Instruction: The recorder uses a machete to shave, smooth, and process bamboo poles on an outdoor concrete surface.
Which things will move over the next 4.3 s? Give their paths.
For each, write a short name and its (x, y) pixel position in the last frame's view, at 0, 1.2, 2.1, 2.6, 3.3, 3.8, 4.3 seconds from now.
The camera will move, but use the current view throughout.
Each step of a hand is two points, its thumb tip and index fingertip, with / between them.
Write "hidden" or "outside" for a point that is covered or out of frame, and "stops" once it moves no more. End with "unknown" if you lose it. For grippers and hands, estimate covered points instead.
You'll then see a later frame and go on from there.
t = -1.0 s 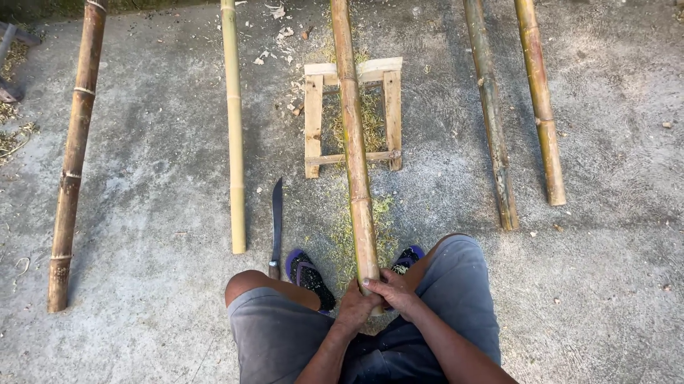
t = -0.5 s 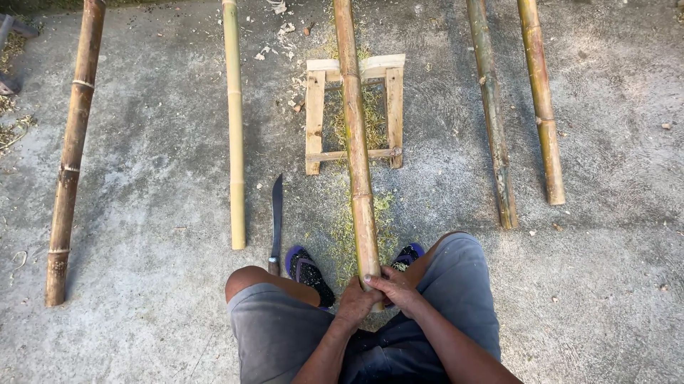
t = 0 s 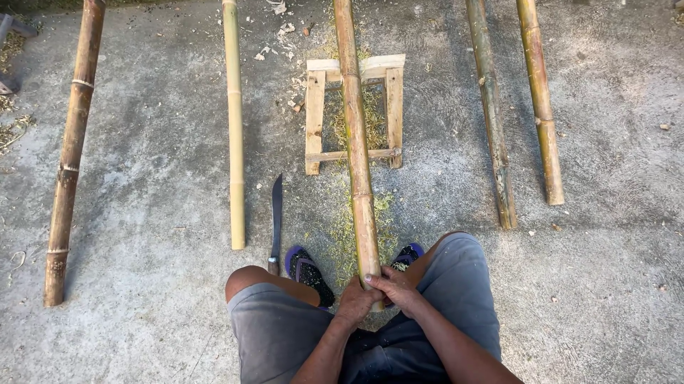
left hand: (386, 295)/(371, 279) (385, 295)/(371, 280) (388, 291)/(371, 276) (397, 296)/(386, 281) (394, 296)/(379, 273) (388, 289)/(377, 272) (389, 292)/(371, 276)
right hand: (367, 275)/(372, 272) (368, 274)/(373, 271) (370, 277)/(382, 273) (370, 270)/(383, 253) (371, 270)/(381, 253) (366, 269)/(380, 251) (365, 274)/(374, 259)

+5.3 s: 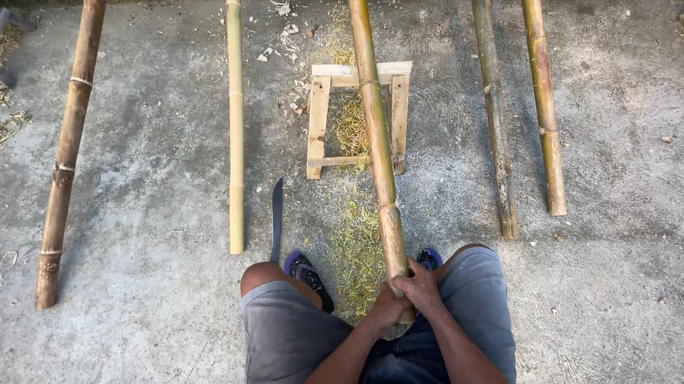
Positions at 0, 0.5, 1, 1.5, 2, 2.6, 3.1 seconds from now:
green and tan bamboo pole: (379, 155) (373, 154) (369, 159) (373, 167) (370, 161) (353, 168) (358, 128)
left hand: (415, 297)/(398, 284) (404, 298)/(392, 287) (387, 289)/(362, 274) (378, 216)/(364, 220) (380, 178)/(374, 187) (328, 139)/(311, 128) (344, 131)/(343, 130)
right hand: (394, 282)/(401, 255) (383, 284)/(395, 252) (381, 279)/(386, 258) (380, 282)/(385, 268) (375, 276)/(385, 269) (380, 252)/(389, 246) (352, 162)/(367, 162)

